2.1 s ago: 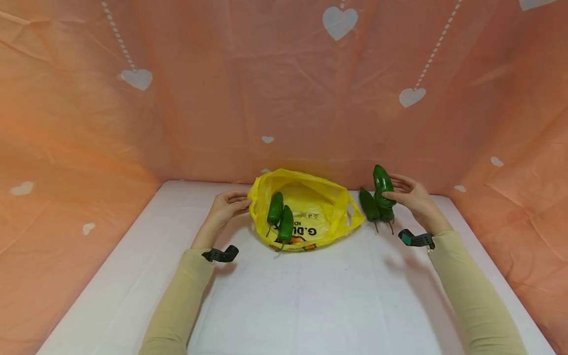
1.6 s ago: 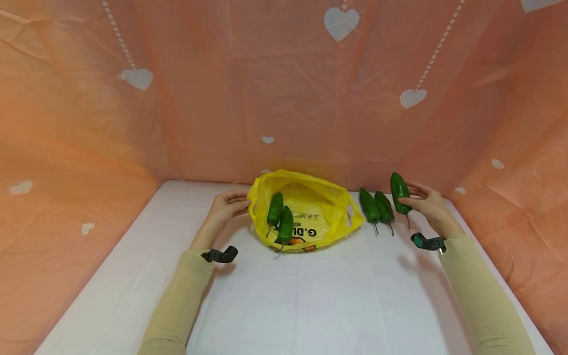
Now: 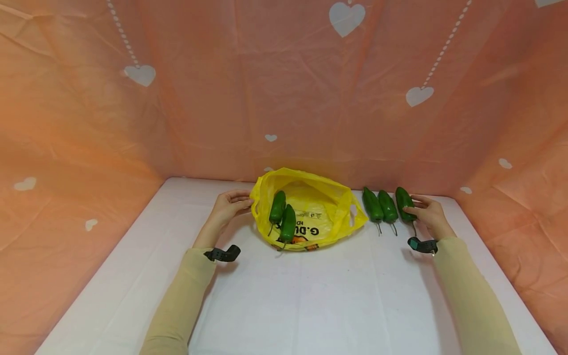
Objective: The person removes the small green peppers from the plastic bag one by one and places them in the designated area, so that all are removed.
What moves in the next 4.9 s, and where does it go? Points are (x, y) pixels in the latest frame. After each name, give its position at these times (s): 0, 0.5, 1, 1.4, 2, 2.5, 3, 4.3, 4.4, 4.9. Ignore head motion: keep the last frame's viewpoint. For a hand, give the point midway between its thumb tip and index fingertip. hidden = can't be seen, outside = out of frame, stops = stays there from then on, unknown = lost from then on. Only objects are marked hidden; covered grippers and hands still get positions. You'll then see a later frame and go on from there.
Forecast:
right hand: (404, 201) (403, 204) (404, 203) (414, 197) (403, 186) (372, 183) (342, 191) (300, 209) (299, 210) (292, 214)

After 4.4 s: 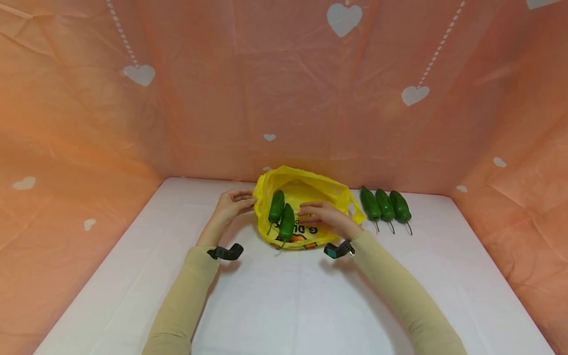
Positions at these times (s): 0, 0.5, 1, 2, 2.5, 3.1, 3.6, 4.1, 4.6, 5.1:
small green pepper: (287, 223) (287, 223) (286, 223) (287, 223) (289, 224) (294, 218) (303, 212) (320, 210) (352, 203) (380, 198)
right hand: (297, 209) (291, 213) (286, 213) (284, 214) (286, 214) (291, 210) (300, 202) (318, 199) (350, 193) (377, 187)

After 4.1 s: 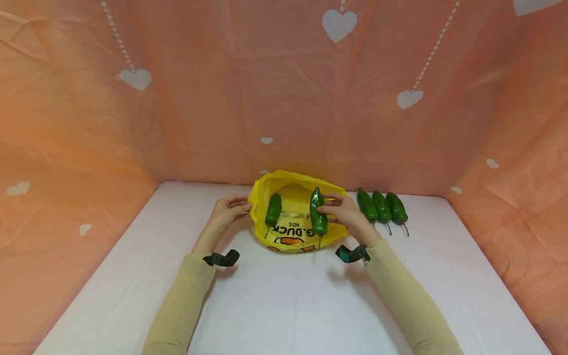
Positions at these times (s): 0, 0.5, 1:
small green pepper: (318, 212) (349, 205) (377, 200)
right hand: (316, 202) (347, 195) (374, 189)

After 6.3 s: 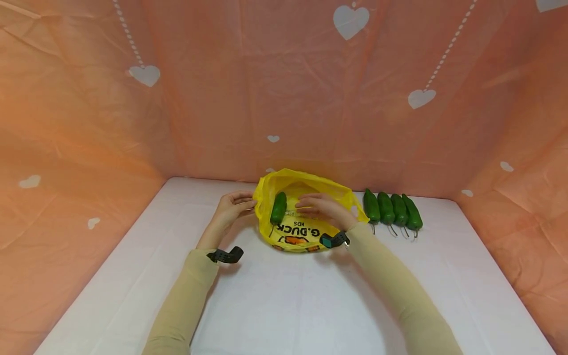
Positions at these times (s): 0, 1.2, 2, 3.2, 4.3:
small green pepper: (279, 208) (279, 208) (277, 209) (281, 211) (301, 201)

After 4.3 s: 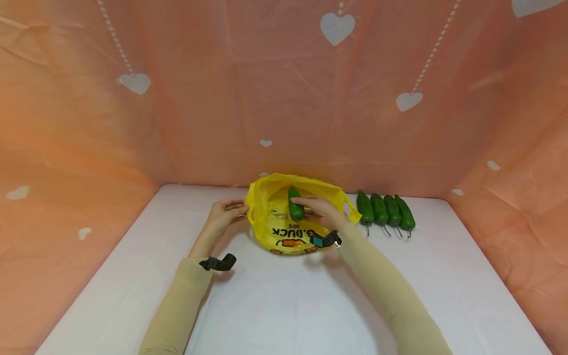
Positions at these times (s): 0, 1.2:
small green pepper: (296, 204) (346, 190)
right hand: (290, 201) (341, 184)

